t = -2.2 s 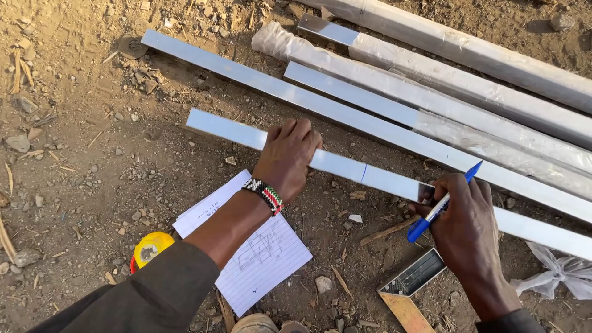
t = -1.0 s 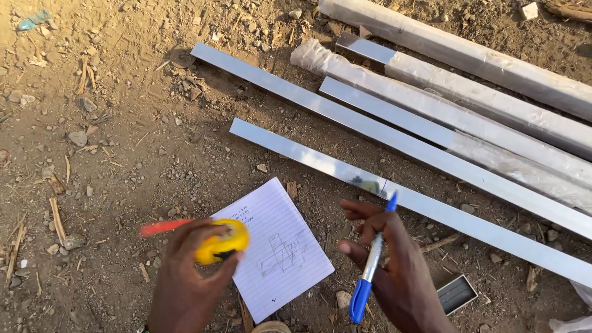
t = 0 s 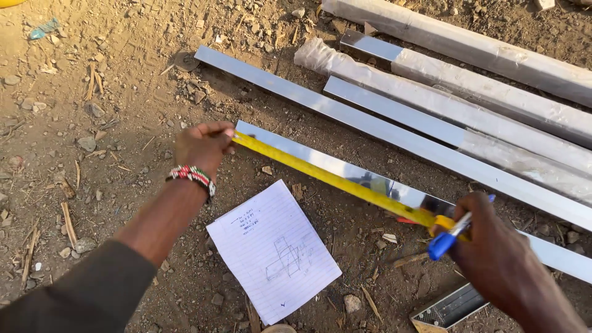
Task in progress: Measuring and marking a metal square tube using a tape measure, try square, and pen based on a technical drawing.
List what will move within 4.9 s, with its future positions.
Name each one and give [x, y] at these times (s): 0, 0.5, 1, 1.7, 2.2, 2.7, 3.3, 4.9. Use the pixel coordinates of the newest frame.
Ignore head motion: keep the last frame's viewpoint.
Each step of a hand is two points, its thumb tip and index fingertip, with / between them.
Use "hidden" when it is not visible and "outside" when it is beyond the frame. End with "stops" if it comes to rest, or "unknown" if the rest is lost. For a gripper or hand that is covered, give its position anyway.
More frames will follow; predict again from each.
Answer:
blue marker pen: [460, 227] [573, 255] outside outside [536, 273] [487, 241] [480, 238] outside
yellow tape measure: [445, 227] [555, 247] outside outside outside outside outside outside
left hand: [231, 135]/[231, 127] [239, 127]/[240, 120] [417, 190]/[415, 189] [417, 188]/[414, 186] [417, 191]/[418, 188] [418, 187]/[419, 187] [418, 186]/[419, 187] [411, 186]/[416, 189]
right hand: [439, 234]/[451, 232] [538, 250]/[564, 244] outside [586, 284]/outside [484, 237]/[472, 231] [452, 212]/[450, 213] [446, 212]/[444, 211] [578, 289]/outside

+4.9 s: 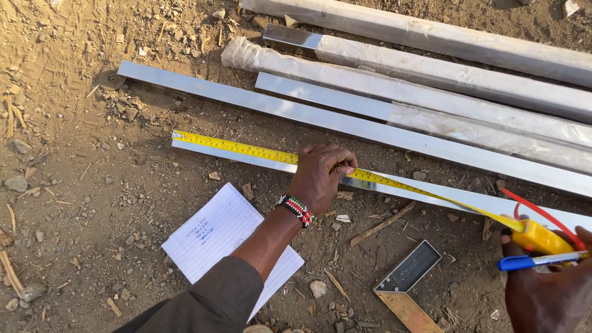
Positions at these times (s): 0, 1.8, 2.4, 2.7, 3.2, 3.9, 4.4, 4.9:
blue marker pen: [546, 260] hidden [456, 258] [443, 180] [375, 166] [418, 160] [459, 188] [418, 197]
try square with brass-coloured blade and black handle: [402, 294] [365, 230] [390, 253] [380, 162] [361, 143] [373, 140] [356, 138] [361, 139]
left hand: [350, 165]/[354, 168] [300, 204]/[270, 165] [317, 222]/[320, 211] [309, 202]/[318, 193] [336, 222]/[340, 185] [328, 201]/[354, 181] [315, 199]/[339, 180] [318, 204]/[348, 181]
right hand: [505, 231]/[580, 227] [544, 296]/[538, 263] [428, 236]/[423, 242] [407, 159]/[415, 161] [357, 152]/[373, 149] [402, 138]/[406, 133] [428, 167]/[423, 171] [393, 179]/[383, 174]

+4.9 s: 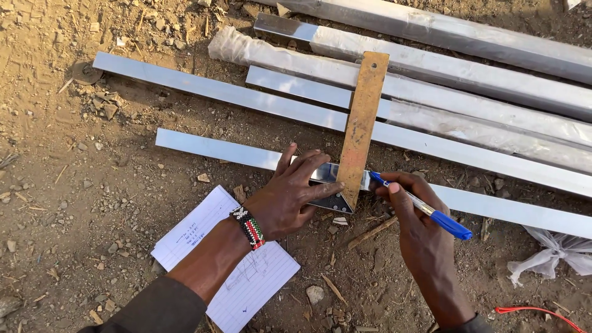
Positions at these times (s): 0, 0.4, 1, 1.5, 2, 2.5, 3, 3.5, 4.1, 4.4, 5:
blue marker pen: [421, 205] [408, 203] [426, 224] [404, 201] [394, 235] [434, 232] [350, 175] [167, 125] [134, 128] [130, 131] [121, 132]
try square with brass-coloured blade and black handle: [358, 141] [358, 139] [358, 143] [348, 144] [320, 167] [219, 161] [205, 144] [192, 142] [209, 124] stops
shiny metal square tube: [370, 181] [370, 181] [370, 181] [373, 183] [370, 206] [362, 203] [339, 193] stops
left hand: [312, 209]/[344, 185] [310, 207]/[344, 184] [312, 209]/[344, 185] [313, 209]/[332, 180] [297, 219]/[303, 183] [183, 185]/[181, 185] [163, 169]/[149, 170] [157, 163]/[155, 167] [149, 160]/[148, 164] [144, 160]/[144, 162] [146, 157]/[144, 159]
right hand: [394, 186]/[382, 179] [379, 187]/[372, 175] [394, 198]/[383, 190] [410, 206]/[404, 178] [392, 230]/[400, 214] [413, 207]/[419, 198] [304, 157]/[299, 146] [136, 147]/[152, 141] [111, 137]/[126, 139] [110, 141]/[125, 140] [102, 142]/[118, 142]

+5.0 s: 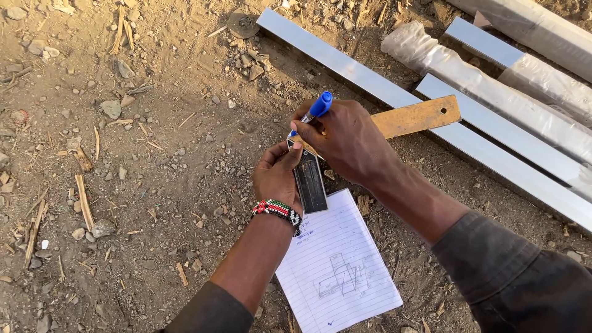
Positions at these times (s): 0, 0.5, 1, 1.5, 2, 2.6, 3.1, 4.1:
blue marker pen: [311, 114] [334, 100] outside outside outside outside outside outside
try square with brass-coloured blade and black handle: [386, 124] [331, 138] [420, 180] [572, 247] [519, 213] [496, 204] [507, 231] [477, 205]
shiny metal square tube: [488, 248] [488, 248] [488, 248] [488, 248] [559, 293] [566, 308] stops
left hand: [302, 141]/[294, 141] [306, 142]/[296, 142] [362, 185]/[353, 183] [487, 283]/[500, 300] [519, 271]/[492, 284] [570, 287]/[509, 237] [531, 298]/[501, 257] [474, 286]/[493, 276]
right hand: [293, 119]/[297, 121] [318, 109]/[323, 113] [590, 157]/[562, 153] outside outside [534, 329]/[555, 308] [572, 286]/[588, 276] outside/[588, 298]

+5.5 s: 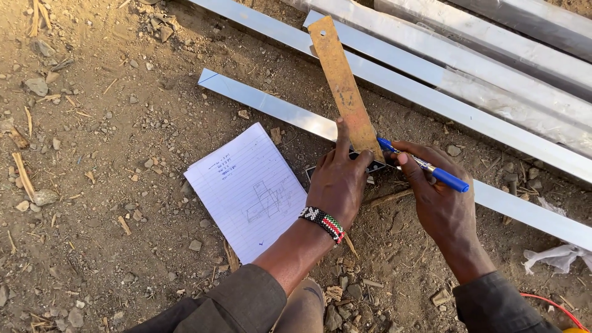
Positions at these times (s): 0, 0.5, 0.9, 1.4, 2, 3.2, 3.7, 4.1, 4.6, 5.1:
blue marker pen: [423, 164] [461, 183] [443, 170] [436, 188] [438, 189] [425, 142] [317, 80] [178, 22] [172, 55] [174, 52]
try square with brass-coloured blade and black handle: [348, 102] [349, 101] [304, 99] [320, 106] [375, 119] [334, 106] [242, 71] [219, 75] [210, 88] [207, 88]
shiny metal square tube: [390, 157] [390, 157] [396, 159] [398, 171] [321, 133] stops
left hand: [361, 177]/[368, 161] [359, 174]/[369, 156] [334, 155]/[323, 123] [298, 166]/[329, 132] [319, 169]/[358, 154] [281, 147]/[301, 125] [237, 126]/[240, 127] [221, 120]/[223, 122] [209, 118]/[217, 119] [208, 119]/[214, 118]
right hand: [403, 153]/[395, 140] [432, 176]/[427, 161] [420, 186]/[432, 154] [413, 194]/[422, 176] [416, 181]/[409, 164] [400, 126]/[395, 122] [291, 65]/[289, 66] [155, 30]/[176, 41] [148, 62]/[179, 70] [151, 60]/[180, 64]

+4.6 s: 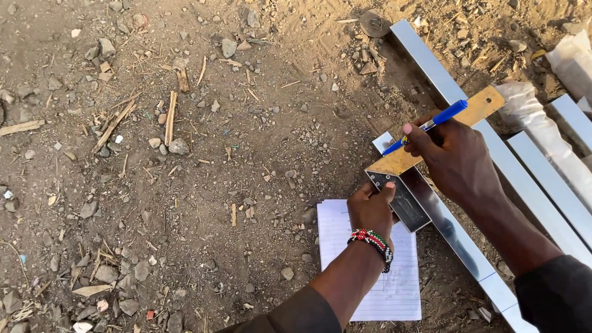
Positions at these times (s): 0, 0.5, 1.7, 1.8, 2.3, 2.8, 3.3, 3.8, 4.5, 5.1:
blue marker pen: [425, 128] [430, 127] [425, 130] [434, 127] [440, 126] [431, 130] [440, 124] [553, 201] [572, 304] outside
try square with brass-coloured blade and black handle: [407, 155] [407, 156] [407, 158] [409, 155] [413, 153] [408, 156] [412, 151] [427, 141] [468, 173] [502, 207]
shiny metal square tube: [458, 239] [458, 239] [458, 239] [458, 239] [458, 239] [458, 239] [458, 239] [458, 239] [498, 282] [521, 297]
left hand: [392, 182]/[388, 181] [392, 183]/[388, 180] [395, 182]/[385, 180] [396, 182]/[373, 181] [396, 182]/[373, 180] [394, 180]/[374, 179] [396, 180]/[379, 176] [396, 184]/[398, 182] [420, 214]/[423, 217] [451, 228]/[457, 229]
right hand: [404, 124]/[408, 136] [410, 125]/[414, 133] [408, 130]/[414, 135] [415, 127]/[420, 135] [422, 124]/[426, 133] [411, 129]/[416, 137] [422, 124]/[426, 131] [523, 207]/[515, 197] [520, 315]/[535, 306] [536, 330]/[565, 321]

